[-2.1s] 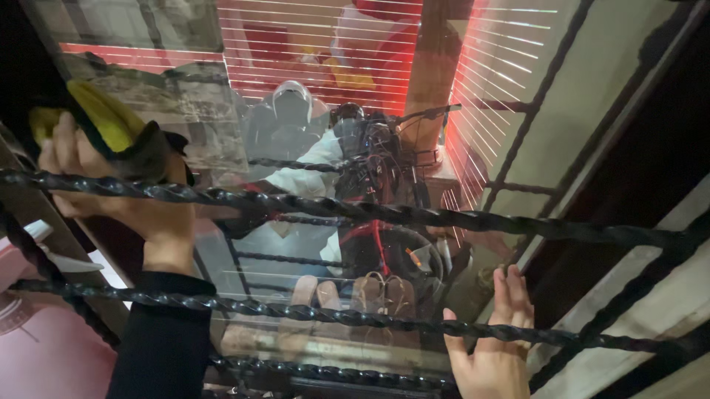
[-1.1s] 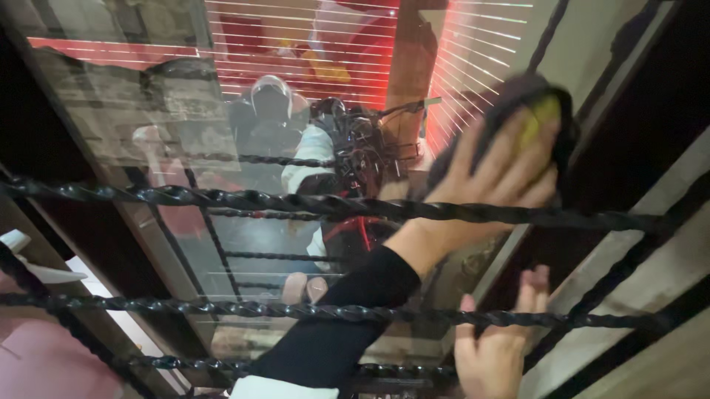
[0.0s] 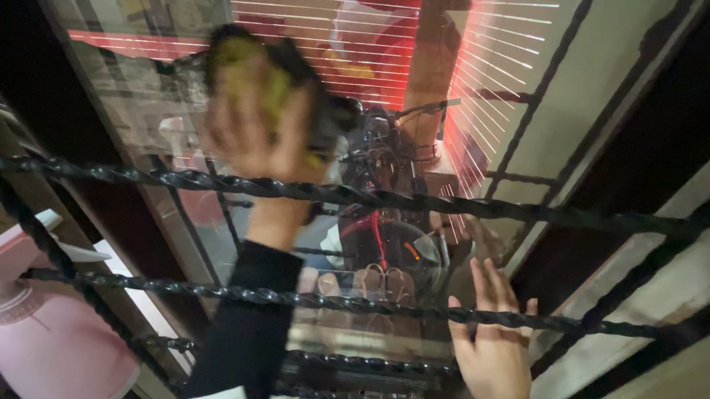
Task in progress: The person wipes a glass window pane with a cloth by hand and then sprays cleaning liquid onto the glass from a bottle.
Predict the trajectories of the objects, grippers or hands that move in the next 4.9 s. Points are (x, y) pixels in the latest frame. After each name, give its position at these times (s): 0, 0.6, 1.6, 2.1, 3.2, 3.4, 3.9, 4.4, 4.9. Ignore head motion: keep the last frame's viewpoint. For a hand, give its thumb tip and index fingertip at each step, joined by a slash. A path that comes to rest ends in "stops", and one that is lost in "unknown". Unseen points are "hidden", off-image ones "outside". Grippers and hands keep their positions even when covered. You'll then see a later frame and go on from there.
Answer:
yellow and grey cloth: (272, 94) (128, 132) (484, 223) (208, 86) (488, 239) (481, 229) (482, 224) (482, 215) (483, 213)
left hand: (317, 111)/(305, 82) (191, 145)/(161, 129) (474, 265)/(502, 250) (278, 109)/(242, 70) (471, 278)/(487, 267) (468, 262)/(489, 249) (471, 256)/(485, 246) (466, 256)/(491, 243) (466, 251)/(491, 241)
right hand: (449, 307)/(479, 263) (448, 306)/(476, 263) (455, 304)/(522, 269) (446, 304)/(511, 263) (453, 303)/(517, 265) (453, 307)/(499, 262) (456, 307)/(501, 265) (455, 308)/(499, 266) (455, 311)/(495, 269)

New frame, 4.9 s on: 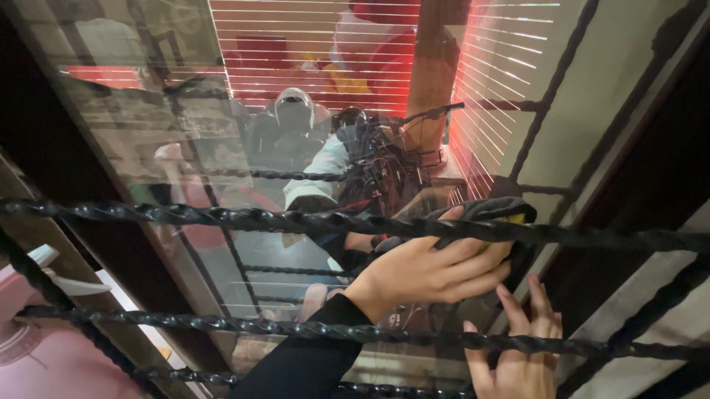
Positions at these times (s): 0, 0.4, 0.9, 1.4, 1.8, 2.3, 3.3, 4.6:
yellow and grey cloth: (491, 227) (490, 228) (490, 227) (293, 116) (169, 115) (484, 274) (481, 267) (435, 272)
left hand: (475, 269)/(503, 258) (477, 270)/(501, 259) (478, 271)/(502, 260) (317, 162)/(324, 123) (283, 125)/(164, 90) (472, 325)/(501, 301) (480, 303)/(499, 283) (419, 283)/(439, 276)
right hand: (467, 333)/(508, 286) (467, 334)/(507, 288) (466, 332)/(506, 287) (470, 339)/(526, 297) (466, 332)/(532, 294) (476, 335)/(545, 304) (482, 334)/(528, 295) (480, 332)/(505, 286)

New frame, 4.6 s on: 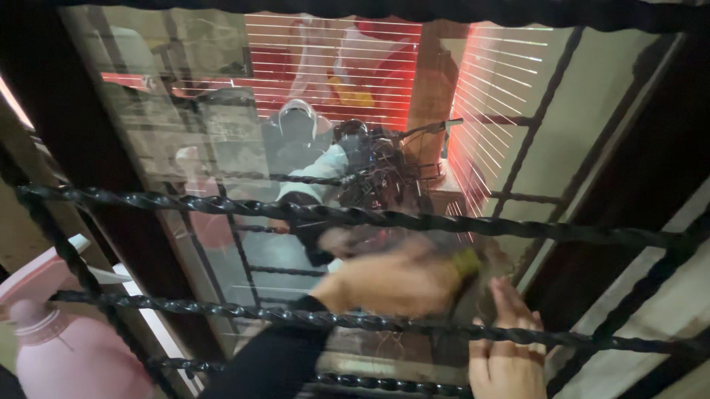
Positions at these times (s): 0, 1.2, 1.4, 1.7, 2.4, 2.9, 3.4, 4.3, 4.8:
yellow and grey cloth: (435, 269) (403, 238) (401, 242) (395, 229) (358, 184) (569, 146) (504, 260) (563, 160) (355, 150)
left hand: (420, 280)/(439, 273) (409, 277)/(422, 257) (407, 279)/(419, 257) (401, 269)/(412, 249) (403, 226)/(398, 195) (590, 207)/(619, 171) (512, 302)/(538, 279) (589, 206)/(612, 170) (391, 173)/(393, 148)
right hand: (475, 326)/(499, 285) (468, 339)/(488, 290) (466, 340)/(485, 290) (465, 340)/(483, 291) (581, 261)/(652, 231) (623, 272)/(613, 219) (619, 279)/(606, 227) (634, 286)/outside (618, 313)/(709, 251)

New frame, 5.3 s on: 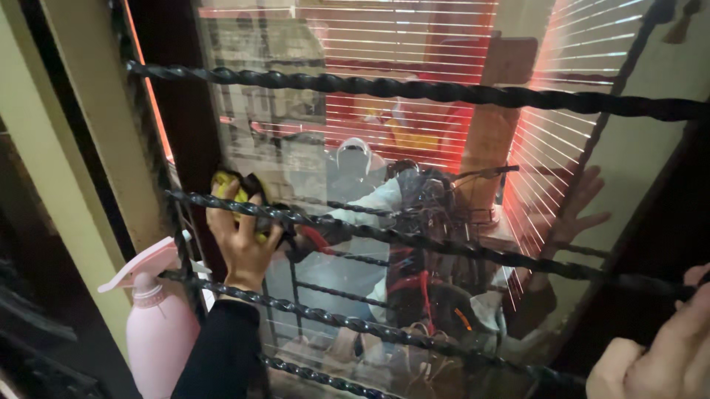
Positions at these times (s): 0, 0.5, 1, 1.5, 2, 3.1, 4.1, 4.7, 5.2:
yellow and grey cloth: (244, 205) (253, 211) (253, 213) (254, 212) (259, 213) (327, 167) (266, 172) (423, 209) (258, 174)
left hand: (276, 218)/(258, 196) (280, 224)/(262, 208) (281, 225)/(262, 211) (284, 226)/(264, 212) (293, 231)/(274, 208) (359, 177)/(340, 155) (305, 169)/(251, 168) (443, 248)/(445, 229) (290, 176)/(243, 164)

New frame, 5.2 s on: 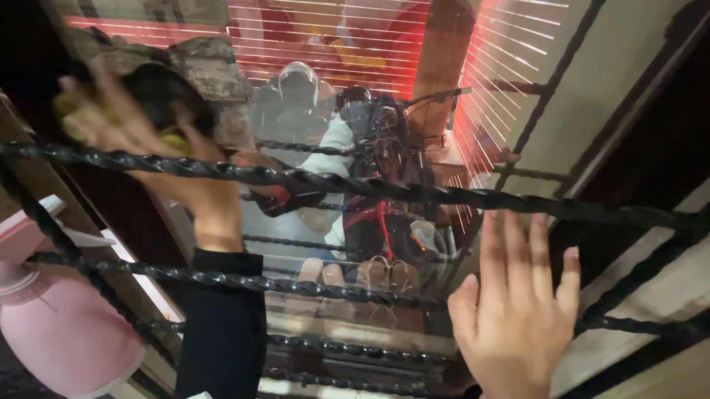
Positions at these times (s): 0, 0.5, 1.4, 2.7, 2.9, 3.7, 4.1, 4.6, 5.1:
yellow and grey cloth: (139, 111) (435, 220) (188, 153) (387, 195) (398, 210) (518, 182) (331, 228) (367, 211) (566, 157)
left hand: (192, 111)/(110, 95) (436, 257)/(481, 238) (255, 170)/(213, 127) (379, 232)/(384, 191) (376, 271)/(382, 199) (268, 291)/(254, 260) (257, 287)/(254, 265) stops
right hand: (470, 278)/(495, 213) (471, 278)/(495, 220) (408, 290)/(430, 276) (354, 294)/(357, 239) (340, 299)/(355, 235) (403, 204)/(478, 161) (341, 257)/(308, 232) (348, 233)/(330, 204) (476, 182)/(525, 147)

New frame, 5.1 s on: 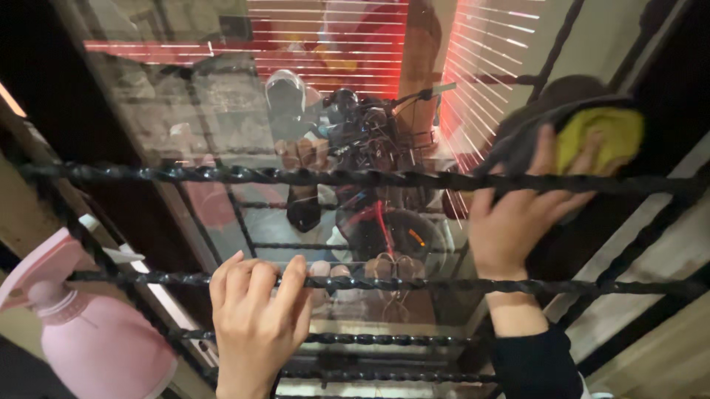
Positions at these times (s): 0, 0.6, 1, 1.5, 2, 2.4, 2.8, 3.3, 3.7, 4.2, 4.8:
yellow and grey cloth: (577, 142) (408, 183) (407, 184) (421, 178) (472, 229) stops
pink spray bottle: (95, 330) (95, 330) (95, 330) (98, 333) (191, 362) (301, 349) (306, 341) (313, 347) (310, 375) (335, 382) (361, 389)
left hand: (302, 285)/(300, 259) (294, 280)/(298, 258) (296, 277)/(301, 258) (107, 308)/(26, 323) (209, 312)/(147, 307) (343, 321)/(279, 306) (337, 317)/(310, 267) (331, 326)/(315, 263) (356, 363)/(336, 317) (363, 379)/(355, 358) (355, 391)/(355, 384)
right hand: (494, 172)/(540, 136) (380, 228)/(361, 201) (383, 227)/(363, 199) (390, 224)/(375, 190) (434, 272)/(431, 232) (436, 275)/(433, 235) (438, 276)/(435, 235) (434, 276)/(436, 235) (436, 274)/(438, 234) stops

